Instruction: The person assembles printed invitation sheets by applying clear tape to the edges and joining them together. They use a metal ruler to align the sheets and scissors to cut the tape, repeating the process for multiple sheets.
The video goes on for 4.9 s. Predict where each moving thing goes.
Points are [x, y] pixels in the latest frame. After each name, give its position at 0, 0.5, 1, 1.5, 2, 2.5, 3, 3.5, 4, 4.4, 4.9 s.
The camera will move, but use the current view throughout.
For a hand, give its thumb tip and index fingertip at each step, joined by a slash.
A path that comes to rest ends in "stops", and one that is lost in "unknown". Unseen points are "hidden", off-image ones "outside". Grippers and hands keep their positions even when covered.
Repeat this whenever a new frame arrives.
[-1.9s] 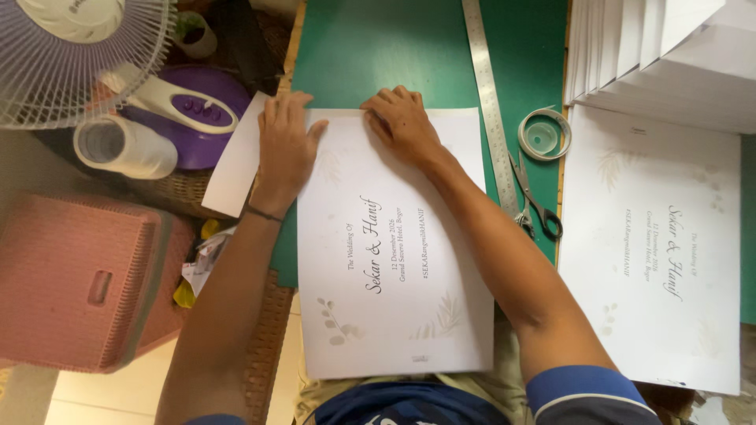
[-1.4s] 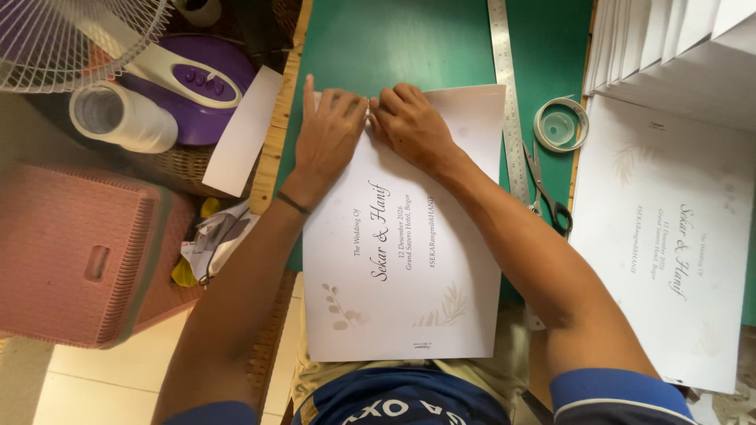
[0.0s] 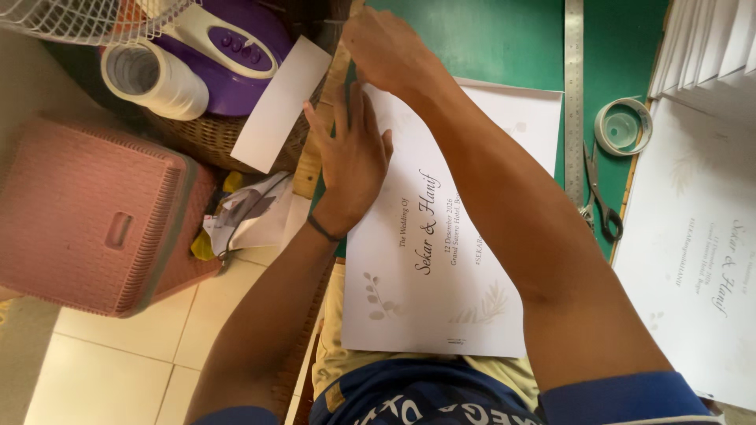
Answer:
printed wedding paper sheet: [446, 220] [446, 214] [450, 212] [440, 213] [447, 216] [440, 217] [435, 215] [474, 54] [439, 221] [449, 233] [451, 216]
left hand: [387, 131]/[361, 93] [387, 128]/[362, 91] [388, 128]/[361, 90] [382, 112]/[360, 86] [381, 109]/[382, 68] [407, 116]/[389, 67] [392, 111]/[343, 74] [326, 82]/[369, 70] [371, 97]/[370, 78] [385, 104]/[369, 71] [419, 92]/[418, 85]
right hand: [370, 53]/[369, 52] [360, 57]/[362, 54] [626, 197]/[628, 189] outside [404, 86]/[408, 78] [527, 99]/[537, 104] [439, 138]/[454, 91] [484, 153]/[477, 141] [553, 113]/[586, 67] [434, 86]/[431, 87] [426, 102]/[429, 93]

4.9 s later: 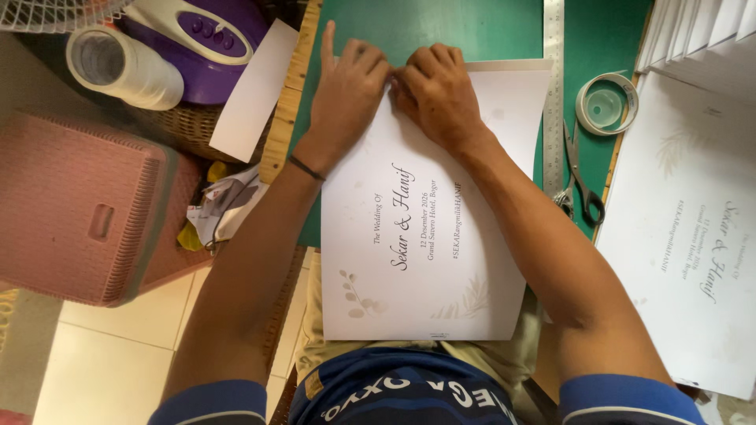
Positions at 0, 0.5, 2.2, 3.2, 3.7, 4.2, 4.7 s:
left hand: [389, 78]/[389, 70] [362, 107]/[349, 73] [357, 122]/[326, 81] [365, 126]/[332, 89] [360, 117]/[330, 81] [360, 114]/[330, 81] [378, 91]/[363, 50]
right hand: [397, 88]/[398, 77] [503, 90]/[508, 90] [328, 48]/[332, 50] [628, 183]/[635, 174] [545, 116]/[544, 94] [500, 75]/[499, 73] [420, 86]/[417, 72]

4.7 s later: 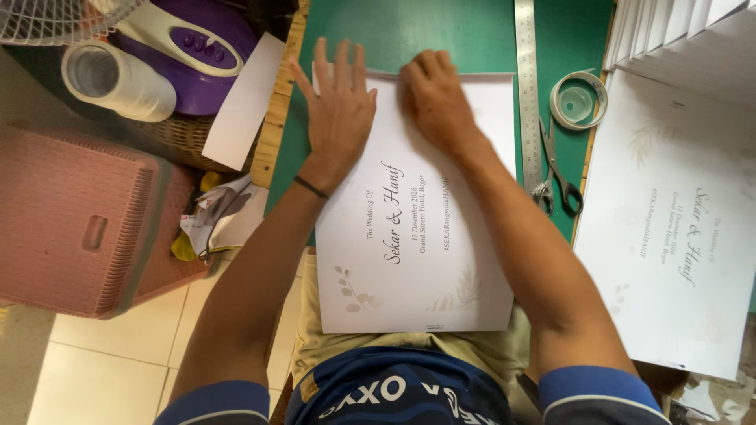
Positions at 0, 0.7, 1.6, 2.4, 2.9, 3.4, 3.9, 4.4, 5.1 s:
printed wedding paper sheet: [416, 204] [420, 196] [423, 191] [403, 93] [399, 106] [401, 104] [401, 106] [408, 108] [401, 109]
metal ruler: [529, 124] [529, 124] [534, 135] [428, 101] [423, 123] [425, 124] [425, 127] [431, 130] [420, 136]
left hand: [374, 93]/[358, 55] [414, 139]/[372, 90] [421, 302]/[470, 269] [426, 79]/[388, 4] [421, 35]/outside [420, 33]/outside [423, 31]/outside unknown
right hand: [415, 87]/[411, 74] [439, 156]/[476, 125] [541, 284]/[551, 235] [439, 274]/[447, 223] [425, 258]/[439, 223] [425, 257]/[439, 222] [430, 254]/[451, 206] [427, 246]/[448, 203] [453, 241]/[466, 202]

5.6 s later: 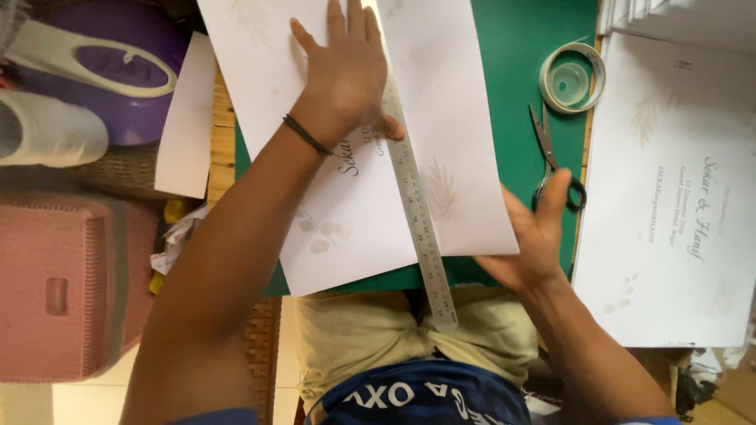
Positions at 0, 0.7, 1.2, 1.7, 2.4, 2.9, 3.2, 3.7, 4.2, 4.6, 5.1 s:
printed wedding paper sheet: [366, 124] [342, 124] [371, 114] [374, 100] [335, 119] [330, 126] [323, 114] [335, 125] [351, 102] [346, 106] [353, 100]
metal ruler: [400, 148] [393, 142] [397, 186] [503, 272] [392, 137] [390, 154] [380, 143] [397, 160] [465, 135] stops
small round clear plastic lid: [568, 83] [568, 83] [568, 83] [568, 83] [572, 93] [410, 26] [429, 154] [454, 329] [455, 265] [440, 212] [544, 145]
left hand: [395, 145]/[362, 14] [395, 150]/[369, 18] [356, 77]/[329, 23] [362, 96]/[338, 46] [416, 181]/[394, 87] [412, 220]/[384, 92] [405, 218]/[375, 88] [407, 220]/[385, 92] [430, 262]/[438, 167] [431, 261]/[427, 163] [425, 239]/[447, 199]
right hand: [565, 170]/[452, 160] [508, 234]/[428, 178] [454, 360]/[427, 289] [493, 272]/[486, 245] [548, 108]/[565, 83] [400, 48]/[389, 43] unknown

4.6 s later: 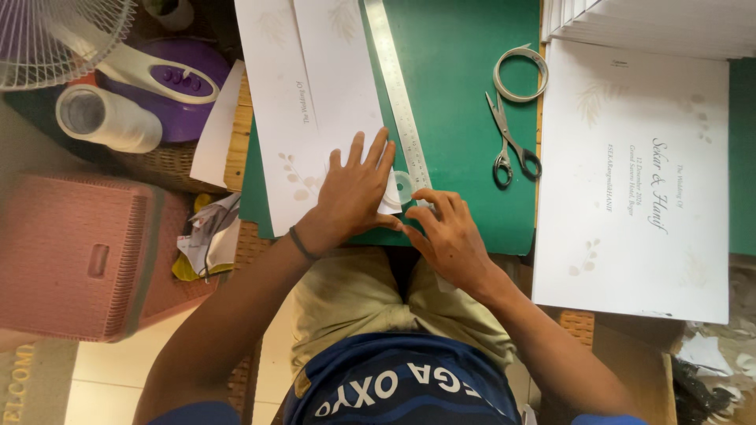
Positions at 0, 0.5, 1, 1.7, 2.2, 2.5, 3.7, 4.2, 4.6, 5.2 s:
printed wedding paper sheet: [317, 100] [321, 94] [543, 111] [332, 138] [332, 139] [327, 137] hidden [330, 140] stops
metal ruler: [402, 112] [402, 112] [402, 112] [371, 102] [369, 136] [372, 134] [376, 138] [375, 140] [384, 158] [386, 152]
small round clear plastic lid: [399, 187] [478, 124] stops
left hand: [397, 234]/[388, 146] [388, 211]/[406, 177] [417, 201]/[420, 77] [339, 40]/outside [353, 58]/[329, 8] [354, 57]/[330, 5] unknown
right hand: [404, 231]/[409, 210] [440, 200]/[448, 166] [491, 204]/[484, 184] [412, 265]/[409, 217] [392, 262]/[398, 225] [394, 258]/[400, 221] [392, 260]/[406, 214] [398, 293]/[417, 229] [456, 228]/[438, 214] [380, 56]/[369, 54]

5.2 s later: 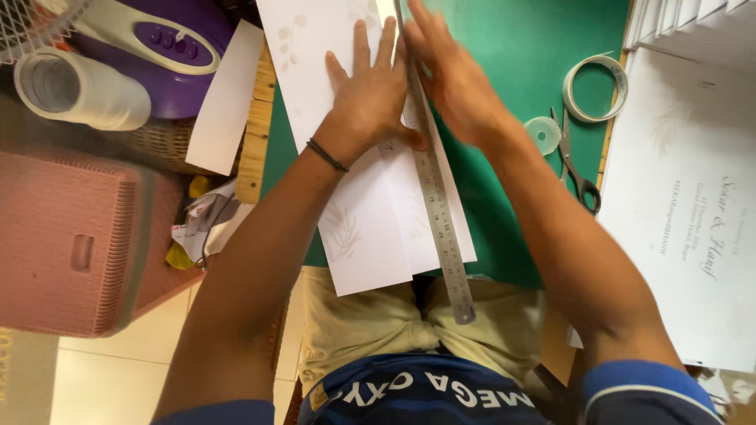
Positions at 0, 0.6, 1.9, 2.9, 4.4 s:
printed wedding paper sheet: [366, 136] [366, 133] [366, 125] [364, 140] [701, 220]
metal ruler: [423, 148] [444, 133] [423, 145] [422, 163] [498, 151]
small round clear plastic lid: [541, 135] [541, 135] [511, 188] [411, 40] [565, 164]
left hand: [418, 155]/[398, 51] [433, 132]/[393, 30] [433, 191]/[420, 82] [431, 207]/[396, 85] [447, 186]/[447, 159]
right hand: [441, 39]/[420, 30] [507, 293]/[495, 280] [496, 205]/[504, 184] [413, 44]/[418, 41] [612, 363]/[579, 369]

